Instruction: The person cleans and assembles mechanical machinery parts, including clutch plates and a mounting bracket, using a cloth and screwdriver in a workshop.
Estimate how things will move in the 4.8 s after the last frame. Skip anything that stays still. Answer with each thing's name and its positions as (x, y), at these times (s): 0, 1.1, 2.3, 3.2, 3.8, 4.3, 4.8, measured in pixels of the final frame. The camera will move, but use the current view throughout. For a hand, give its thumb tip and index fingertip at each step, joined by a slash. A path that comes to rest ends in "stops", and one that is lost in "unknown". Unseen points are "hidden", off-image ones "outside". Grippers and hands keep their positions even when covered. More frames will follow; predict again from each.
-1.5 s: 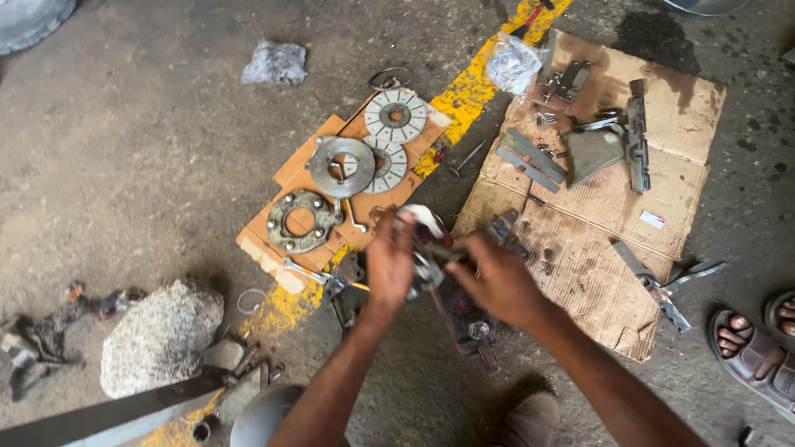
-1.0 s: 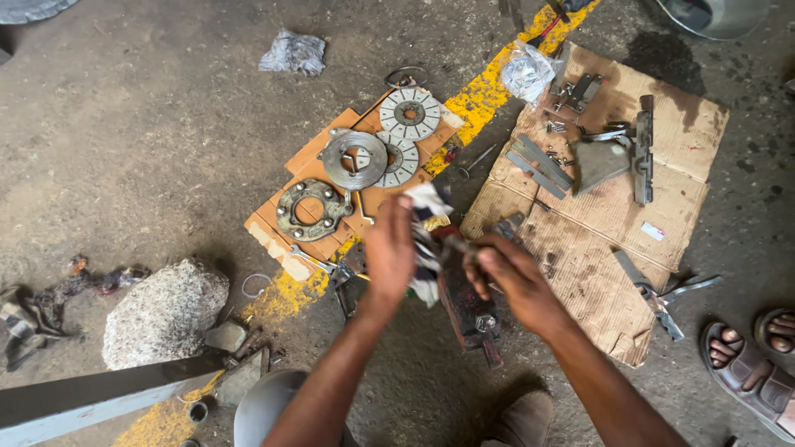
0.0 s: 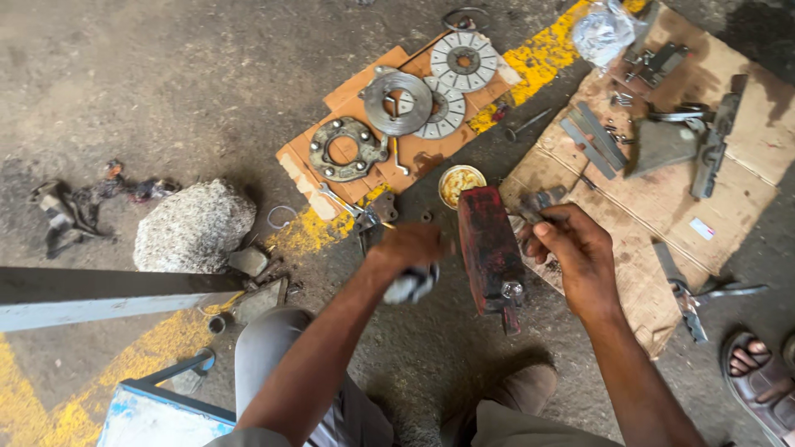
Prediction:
dirty patterned cloth rag: (411, 281) (421, 308) stops
flat metal bracket plate: (532, 219) (514, 248) (541, 239) (527, 271) (582, 345) (535, 351) (516, 338)
dark metal bracket plate: (384, 206) (385, 196) hidden (512, 275) (473, 384) (473, 363) (504, 354)
left hand: (443, 242)/(427, 239) (378, 207)/(367, 190) (392, 188)/(400, 182) (519, 290)/(516, 248) (484, 373)/(483, 363) (483, 357)/(485, 350) (512, 374)/(496, 332)
right hand: (541, 228)/(534, 222) (523, 240)/(516, 234) (537, 224)/(529, 225) (547, 304)/(547, 287) (591, 362)/(592, 355) (548, 327)/(524, 316) (523, 343)/(509, 323)

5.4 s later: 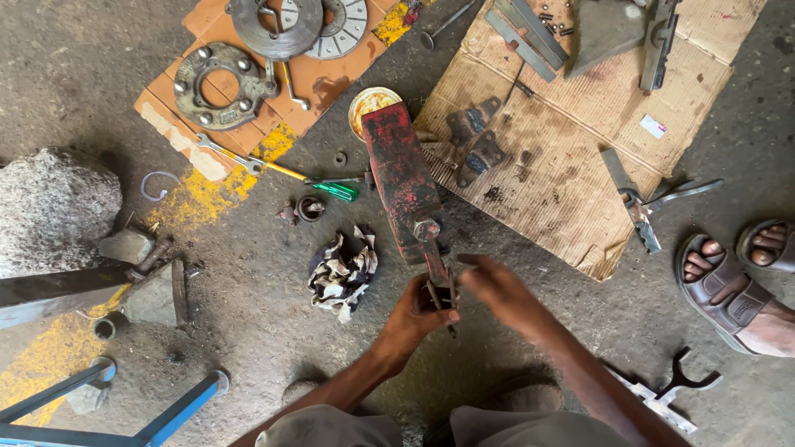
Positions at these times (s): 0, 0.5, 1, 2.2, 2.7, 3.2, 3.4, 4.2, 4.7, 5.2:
flat metal bracket plate: (452, 298) (454, 299) (454, 296) (455, 296) (458, 290) (458, 285) (457, 282) stops
dark metal bracket plate: (434, 297) (436, 295) (437, 292) (439, 291) (438, 286) (438, 282) (437, 280) (434, 282) (432, 288) (431, 291)
left hand: (456, 317)/(438, 277) (461, 314)/(440, 274) (463, 310)/(439, 272) (463, 313)/(434, 268) (462, 310)/(437, 266) (461, 307)/(441, 263) (461, 303)/(439, 262) (462, 296)/(434, 261) (463, 294)/(444, 271) (461, 299)/(442, 277)
right hand: (473, 272)/(465, 259) (479, 257)/(478, 246) (476, 259)/(475, 250) (482, 280)/(479, 259) (480, 271)/(477, 259) (480, 269)/(475, 258) (479, 268)/(474, 257) (473, 269)/(470, 260) stops

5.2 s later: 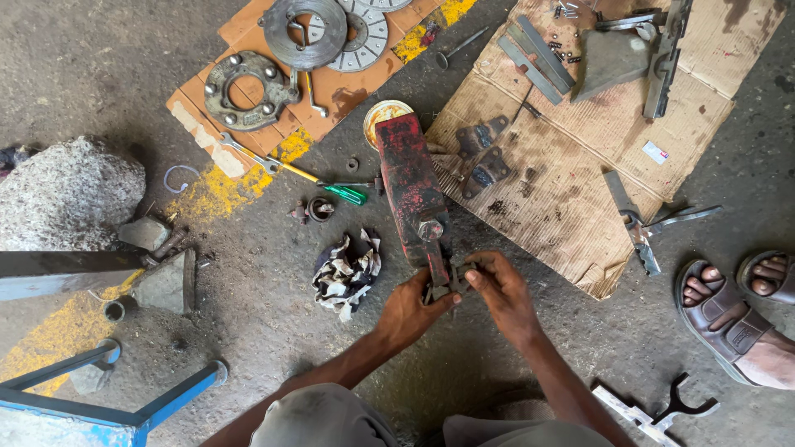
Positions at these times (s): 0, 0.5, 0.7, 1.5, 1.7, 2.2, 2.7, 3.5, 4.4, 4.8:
flat metal bracket plate: (455, 281) (457, 283) (458, 290) (458, 293) (453, 299) (436, 314) (388, 308) (274, 243) (290, 246) (319, 252)
dark metal bracket plate: (430, 292) (435, 290) (434, 294) (435, 294) (435, 298) (421, 313) (373, 330) (273, 275) (290, 281) (311, 305)
round joint with rubber boot: (319, 209) (319, 209) (319, 209) (319, 209) (319, 209) (319, 209) (319, 209) (301, 210) (320, 259) (326, 265)
short metal pin: (465, 269) (467, 271) (466, 278) (463, 277) (492, 285) (483, 293) hidden hidden hidden hidden
left hand: (458, 300)/(441, 280) (465, 299)/(446, 278) (464, 298)/(445, 279) (461, 293)/(443, 279) (461, 297)/(443, 284) (443, 303)/(431, 282) (377, 293)/(380, 281) (244, 234)/(263, 222) (259, 242)/(269, 225) (301, 255)/(302, 249)
right hand: (472, 275)/(468, 267) (474, 273)/(473, 267) (472, 267)/(469, 267) (478, 263)/(466, 268) (495, 261)/(482, 267) (474, 292)/(472, 284) (393, 322)/(400, 292) (302, 226)/(299, 199) (322, 275)/(320, 256) (330, 277)/(327, 260)

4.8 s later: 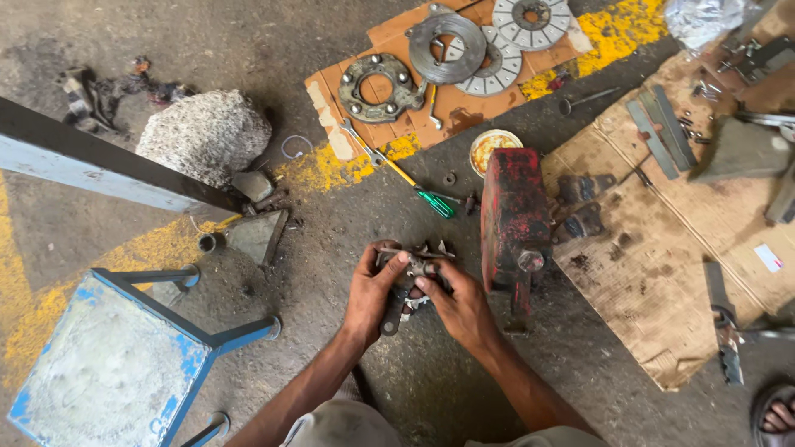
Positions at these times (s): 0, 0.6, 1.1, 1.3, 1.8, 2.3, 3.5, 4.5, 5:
flat metal bracket plate: (416, 255) (426, 261) (426, 269) (419, 272) (452, 260) (435, 282) (385, 289) (362, 262) (407, 260)
dark metal bracket plate: (395, 302) (401, 314) (389, 320) (382, 319) (385, 306) (405, 286) (372, 297) (343, 267) (393, 277)
round joint with rubber boot: (420, 268) (431, 282) (433, 296) (428, 306) (425, 293) hidden hidden hidden hidden
metal linkage rod with eye: (455, 199) (455, 199) (455, 199) (455, 199) (455, 199) (455, 199) (455, 199) (419, 279) (438, 288)
left hand: (401, 253)/(398, 248) (419, 260)/(412, 254) (416, 276)/(410, 264) (413, 279)/(410, 267) (408, 265)/(399, 247) (420, 266)/(402, 232) (368, 272)/(370, 262) (337, 243)/(342, 241) (373, 245)/(380, 247)
right hand: (422, 281)/(420, 264) (435, 296)/(436, 275) (431, 304)/(432, 281) (444, 285)/(451, 263) (460, 282)/(450, 274) (431, 310)/(439, 265) (415, 248)/(418, 231) (421, 284)/(411, 278) (441, 302)/(443, 284)

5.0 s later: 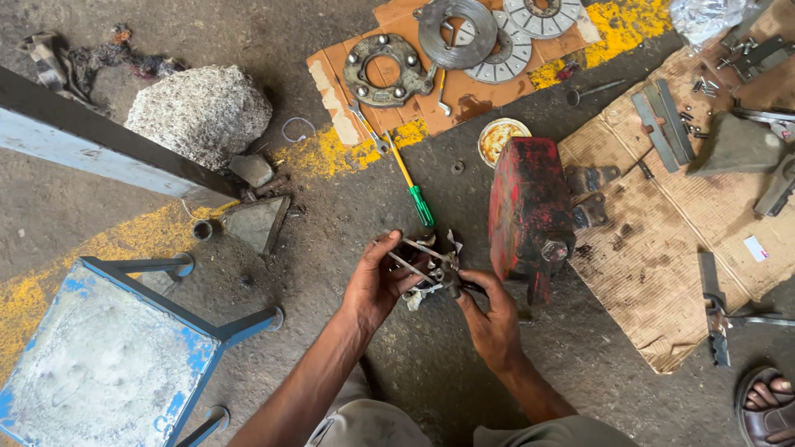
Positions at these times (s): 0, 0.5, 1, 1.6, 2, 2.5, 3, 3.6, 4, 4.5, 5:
flat metal bracket plate: (425, 250) (433, 249) (432, 246) (430, 246) (415, 269) (395, 281) (411, 287) (399, 288) (397, 289) (408, 282) (399, 270)
dark metal bracket plate: (410, 267) (416, 270) (419, 271) (417, 263) (405, 284) (383, 300) (398, 307) (408, 303) (409, 303) (418, 297) (409, 287)
round joint with rubber boot: hidden hidden hidden hidden hidden (433, 261) (447, 267) (446, 266) (449, 283) (452, 276) (455, 272)
metal linkage rod with eye: (453, 278) (465, 274) (464, 263) (456, 278) (432, 306) (440, 336) (452, 354) (439, 354) (421, 369) (434, 367) (424, 348)
left hand: (392, 235)/(395, 237) (392, 239)/(402, 244) (395, 236)/(401, 242) (409, 233)/(405, 224) (400, 229)/(400, 229) (383, 246)/(401, 241) (397, 255)/(422, 248) (389, 250)/(419, 261) (394, 252)/(423, 275) (405, 245)/(435, 270) (395, 232)/(419, 244)
right hand: (459, 292)/(461, 274) (468, 283)/(480, 272) (457, 275)/(470, 250) (449, 290)/(464, 262) (423, 316)/(433, 284) (452, 286)/(457, 262) (444, 272)/(439, 265) (439, 280)/(442, 255) (435, 317)/(440, 264) (437, 298)/(454, 252) (449, 296)/(465, 250)

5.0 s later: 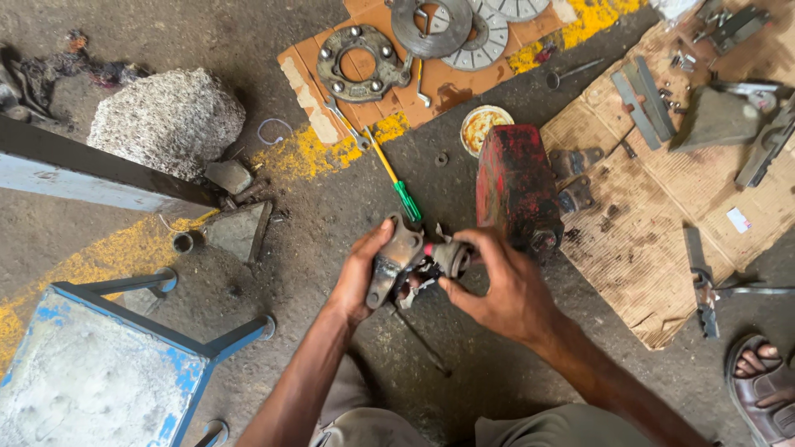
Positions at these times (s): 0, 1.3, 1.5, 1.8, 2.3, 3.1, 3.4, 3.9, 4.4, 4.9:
flat metal bracket plate: (394, 260) (377, 274) (366, 273) (359, 267) (362, 259) (361, 254) (436, 280) (591, 248) (618, 233) (615, 237)
round joint with rubber boot: (451, 258) (424, 255) (415, 254) (403, 248) (404, 236) (406, 236) (490, 284) (654, 257) (680, 234) (694, 238)
metal linkage rod with eye: (421, 340) (405, 334) (401, 331) (397, 319) hidden hidden (447, 349) (606, 332) (665, 325) (663, 329)
small metal spacer bushing: (441, 159) (441, 159) (441, 159) (441, 159) hidden hidden hidden hidden (635, 275) hidden
left hand: (387, 221)/(413, 231) (368, 238)/(367, 234) (367, 238)/(353, 232) (358, 230)/(348, 226) (359, 220)/(341, 219) (363, 217)/(345, 212) (457, 247)/(439, 238) (625, 212)/(601, 217) (647, 230)/(619, 209) (660, 242)/(624, 202)
right hand: (446, 284)/(459, 236) (424, 276)/(424, 238) (435, 239)/(431, 219) (406, 270)/(404, 251) (441, 190)/(450, 153) (419, 256)/(419, 247) (514, 303)/(510, 301) (570, 261)/(568, 259) (613, 268)/(604, 263) (616, 294)/(599, 306)

